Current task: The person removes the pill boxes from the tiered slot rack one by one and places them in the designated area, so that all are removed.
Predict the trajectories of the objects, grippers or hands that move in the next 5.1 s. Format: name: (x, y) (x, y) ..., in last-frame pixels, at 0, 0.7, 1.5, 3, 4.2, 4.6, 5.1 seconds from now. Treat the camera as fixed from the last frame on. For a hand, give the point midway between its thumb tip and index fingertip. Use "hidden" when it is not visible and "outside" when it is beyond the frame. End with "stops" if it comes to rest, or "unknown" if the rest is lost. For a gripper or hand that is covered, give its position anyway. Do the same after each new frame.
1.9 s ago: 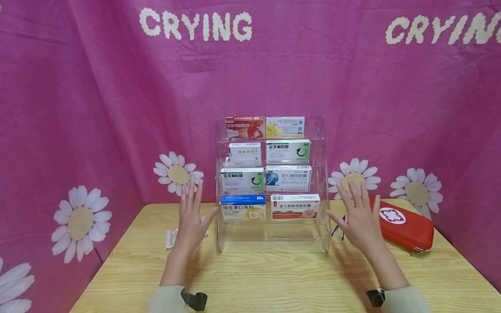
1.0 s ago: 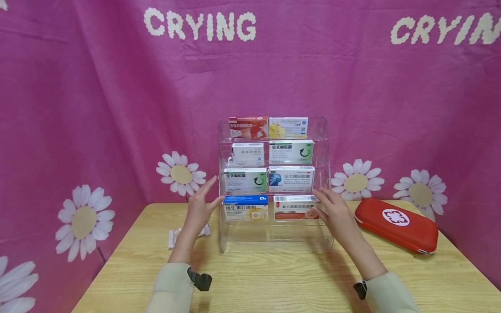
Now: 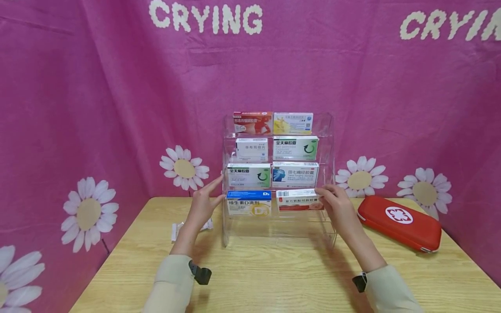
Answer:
red and white pill box: (300, 200) (300, 189) (248, 231) (218, 266) stops
right hand: (319, 193) (321, 188) (271, 225) (239, 251) (241, 244) (253, 224) (267, 198)

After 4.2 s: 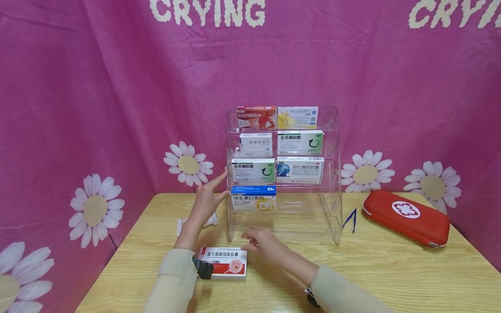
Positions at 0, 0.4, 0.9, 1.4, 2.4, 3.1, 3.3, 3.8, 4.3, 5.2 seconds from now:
blue and yellow vitamin D box: (254, 198) (254, 198) (253, 198) (253, 199) (263, 188) (271, 224) (273, 236) (274, 256) (272, 261) (271, 261)
right hand: (246, 239) (257, 220) (272, 194) (271, 193) (283, 188) (292, 217) (293, 227) (292, 240) (289, 245) (296, 223)

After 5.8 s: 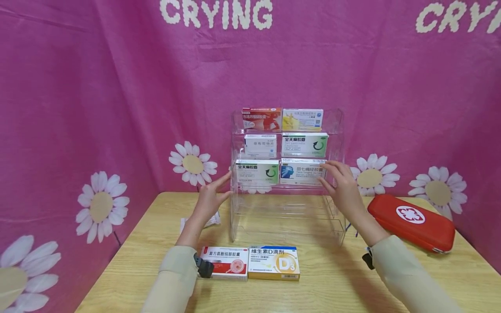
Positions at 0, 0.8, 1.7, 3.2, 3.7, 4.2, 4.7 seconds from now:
white pill box with blue head picture: (304, 172) (303, 172) (301, 169) (224, 261) (220, 284) (217, 297) (215, 300)
right hand: (319, 172) (319, 166) (319, 164) (247, 248) (241, 268) (240, 278) (240, 283)

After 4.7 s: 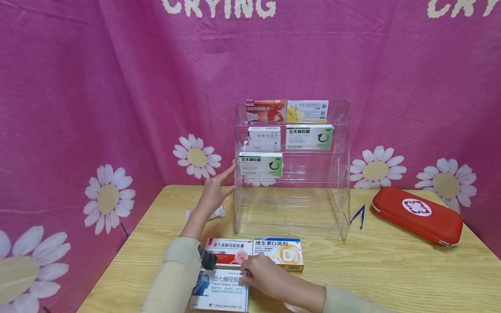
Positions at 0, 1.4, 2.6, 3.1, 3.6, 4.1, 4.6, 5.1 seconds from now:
green and white pill box: (261, 165) (261, 165) (264, 165) (278, 159) (278, 201) (280, 256) (281, 283) (280, 292)
right hand: (244, 275) (271, 190) (284, 162) (298, 161) (303, 201) (305, 249) (303, 269) (300, 275)

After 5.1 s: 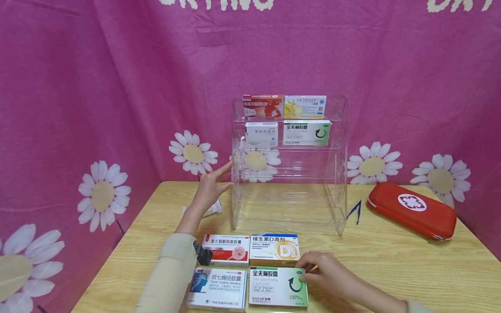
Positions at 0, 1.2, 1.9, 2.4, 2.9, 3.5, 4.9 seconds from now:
green and white pill box: (307, 133) (307, 133) (307, 133) (306, 134) (306, 134) (306, 131) (326, 160)
right hand: (297, 271) (304, 219) (320, 138) (322, 128) (322, 131) (324, 129) (350, 160)

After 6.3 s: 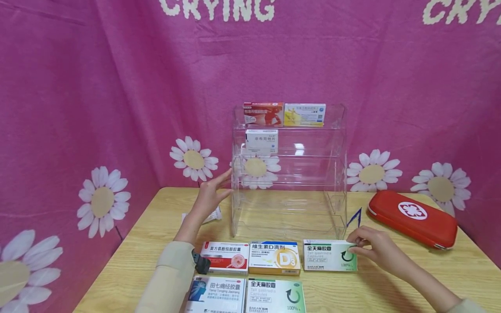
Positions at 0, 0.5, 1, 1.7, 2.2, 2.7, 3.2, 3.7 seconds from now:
small white pill box: (262, 142) (262, 142) (262, 142) (262, 142) (262, 142) (262, 141) (262, 141) (279, 131)
right hand: (347, 244) (342, 248) (340, 250) (329, 203) (298, 154) (274, 137) (276, 139) (294, 134)

